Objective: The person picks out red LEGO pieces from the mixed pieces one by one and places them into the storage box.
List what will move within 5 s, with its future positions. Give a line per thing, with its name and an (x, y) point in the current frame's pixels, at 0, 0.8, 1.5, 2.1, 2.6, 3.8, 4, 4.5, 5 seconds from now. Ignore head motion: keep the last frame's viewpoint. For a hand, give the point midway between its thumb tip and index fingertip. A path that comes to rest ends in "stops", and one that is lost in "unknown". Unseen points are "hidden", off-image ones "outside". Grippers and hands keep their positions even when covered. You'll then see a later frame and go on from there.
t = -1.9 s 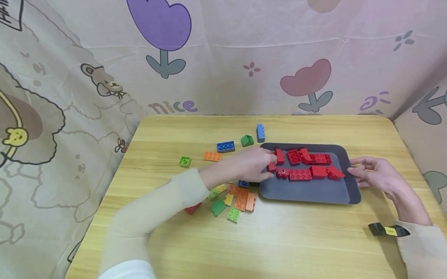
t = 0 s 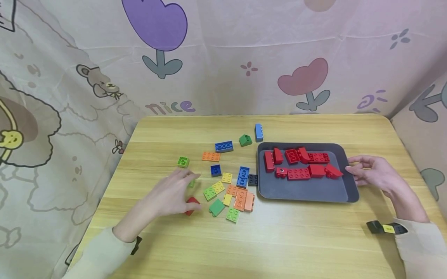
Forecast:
red LEGO brick: (192, 205) (191, 204) (190, 203) (188, 201) (193, 196) (226, 181) (236, 181) (256, 180) (272, 186)
left hand: (196, 192) (191, 208) (188, 208) (187, 206) (192, 201) (225, 186) (234, 185) (256, 185) (270, 191)

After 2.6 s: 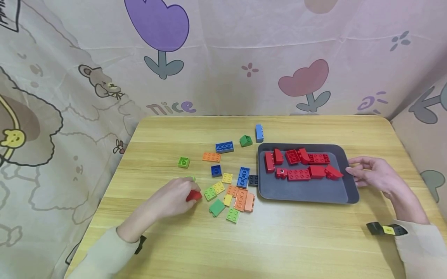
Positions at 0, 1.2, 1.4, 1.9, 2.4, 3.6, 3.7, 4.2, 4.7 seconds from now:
red LEGO brick: (193, 196) (226, 182) (236, 181) (257, 181) (272, 187) (279, 188) stops
left hand: (192, 201) (225, 186) (235, 185) (257, 185) (270, 191) (277, 193) (277, 194) (280, 191) unknown

